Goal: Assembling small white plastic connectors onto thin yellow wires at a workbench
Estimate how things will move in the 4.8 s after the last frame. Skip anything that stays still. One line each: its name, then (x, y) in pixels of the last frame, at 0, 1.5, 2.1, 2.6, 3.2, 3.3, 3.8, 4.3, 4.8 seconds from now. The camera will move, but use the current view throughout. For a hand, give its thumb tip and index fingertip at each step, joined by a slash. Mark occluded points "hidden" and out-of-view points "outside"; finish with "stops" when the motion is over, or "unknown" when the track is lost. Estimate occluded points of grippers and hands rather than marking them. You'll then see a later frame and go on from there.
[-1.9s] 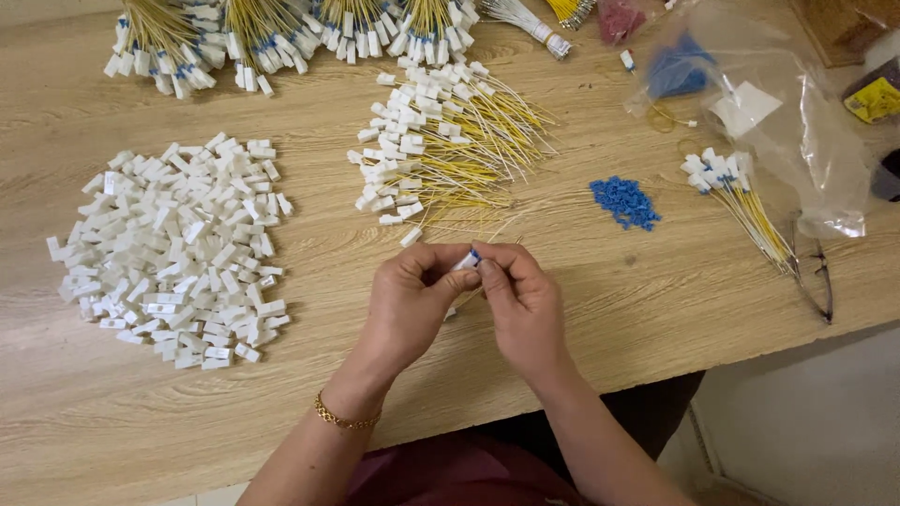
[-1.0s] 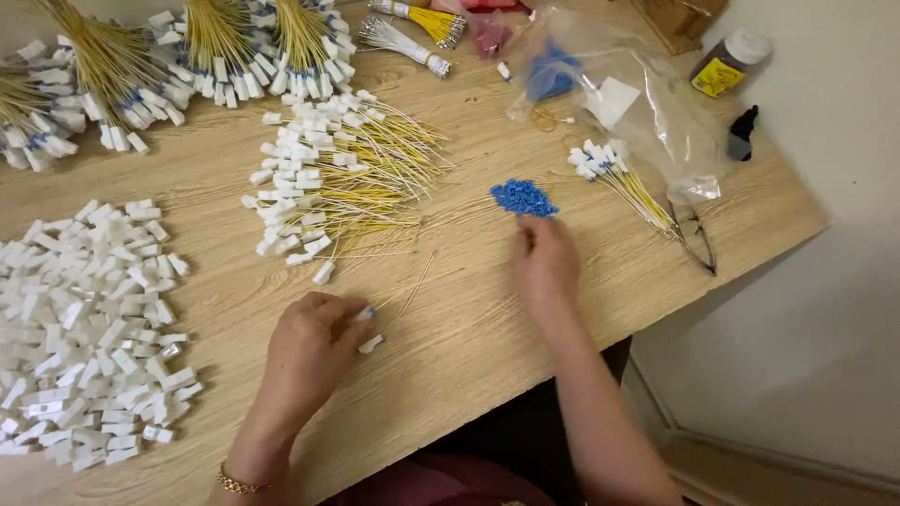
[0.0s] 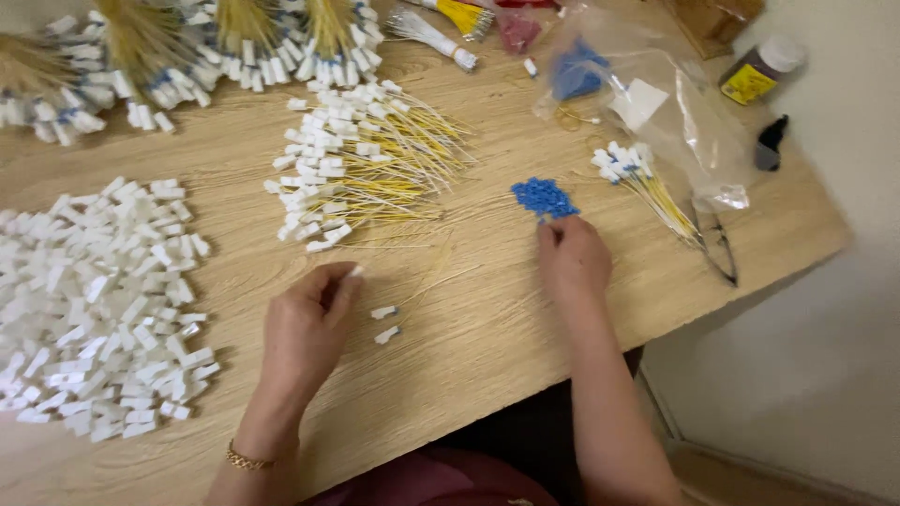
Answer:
white connector with wires: (356, 271) (396, 277) (370, 286) (351, 292) stops
white connector with wires: hidden hidden hidden (349, 238) (348, 252) (356, 257) (390, 271) (406, 271) (397, 268)
left hand: (357, 284)/(357, 270) (392, 287)/(397, 271) (375, 306)/(370, 286) (345, 255)/(332, 237) (353, 259)/(346, 247) (356, 264)/(354, 255) (388, 284)/(379, 262) (406, 288)/(396, 279) (391, 280)/(382, 276)
right hand: (543, 229)/(551, 235) (409, 284)/(401, 268) (545, 223)/(551, 224) (535, 226)/(547, 229) (466, 248)/(463, 242) (452, 251)/(448, 255) (407, 273)/(408, 260) (408, 271)/(402, 260) (406, 281)/(395, 259)

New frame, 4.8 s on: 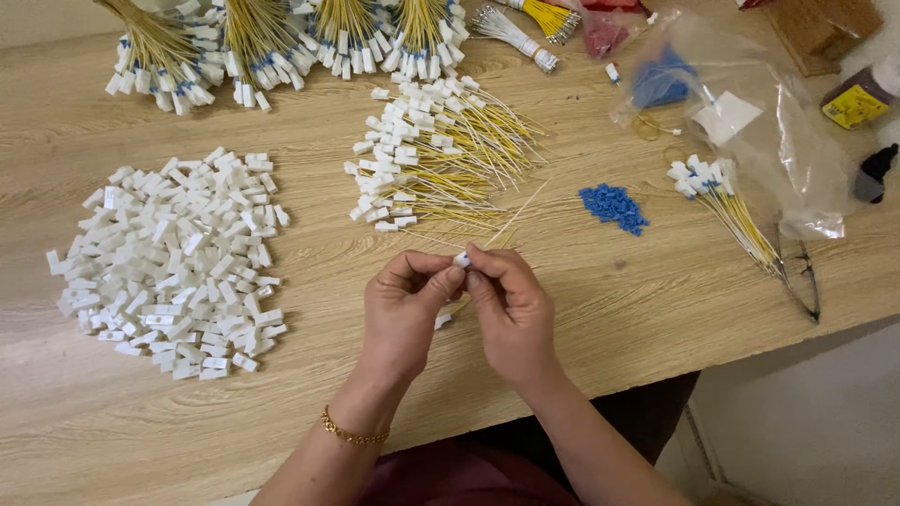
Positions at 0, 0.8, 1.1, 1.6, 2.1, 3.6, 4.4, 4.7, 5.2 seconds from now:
white connector with wires: (461, 260) (432, 318) stops
left hand: (460, 269)/(451, 265) (401, 254)/(395, 231) (397, 246)/(394, 225) (399, 250)/(399, 232) (395, 245)/(395, 227) (470, 264)/(468, 240) (481, 270)/(471, 244) (483, 271)/(470, 254) (481, 266)/(468, 257)
right hand: (478, 271)/(471, 248) (609, 241)/(607, 232) (598, 231)/(611, 235) (592, 228)/(607, 231) (607, 239)/(616, 230) (479, 248)/(480, 239) (485, 249)/(485, 241) (488, 245)/(482, 242) (488, 257)/(479, 243)

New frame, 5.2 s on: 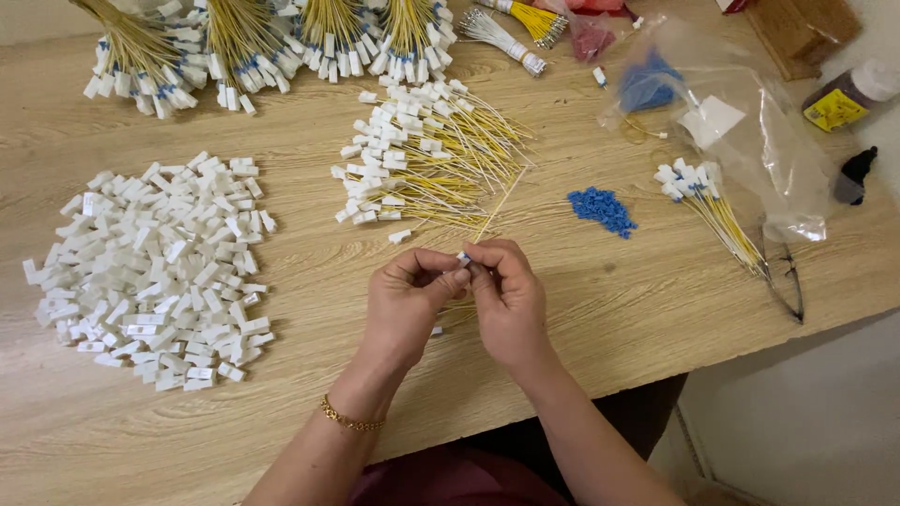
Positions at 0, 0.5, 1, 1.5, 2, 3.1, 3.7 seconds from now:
white connector with wires: (463, 259) (458, 258) (423, 271) (393, 283) (393, 283) hidden hidden
left hand: (471, 271)/(458, 263) (463, 271)/(454, 265) (431, 297)/(431, 281) (377, 201)/(367, 171) (369, 175)/(375, 169) (447, 247)/(444, 229) (449, 255)/(449, 239)
right hand: (478, 263)/(469, 249) (472, 277)/(465, 253) (478, 298)/(460, 273) (523, 261)/(517, 240) (605, 244)/(601, 226) (546, 238)/(543, 230) (477, 244)/(474, 233)

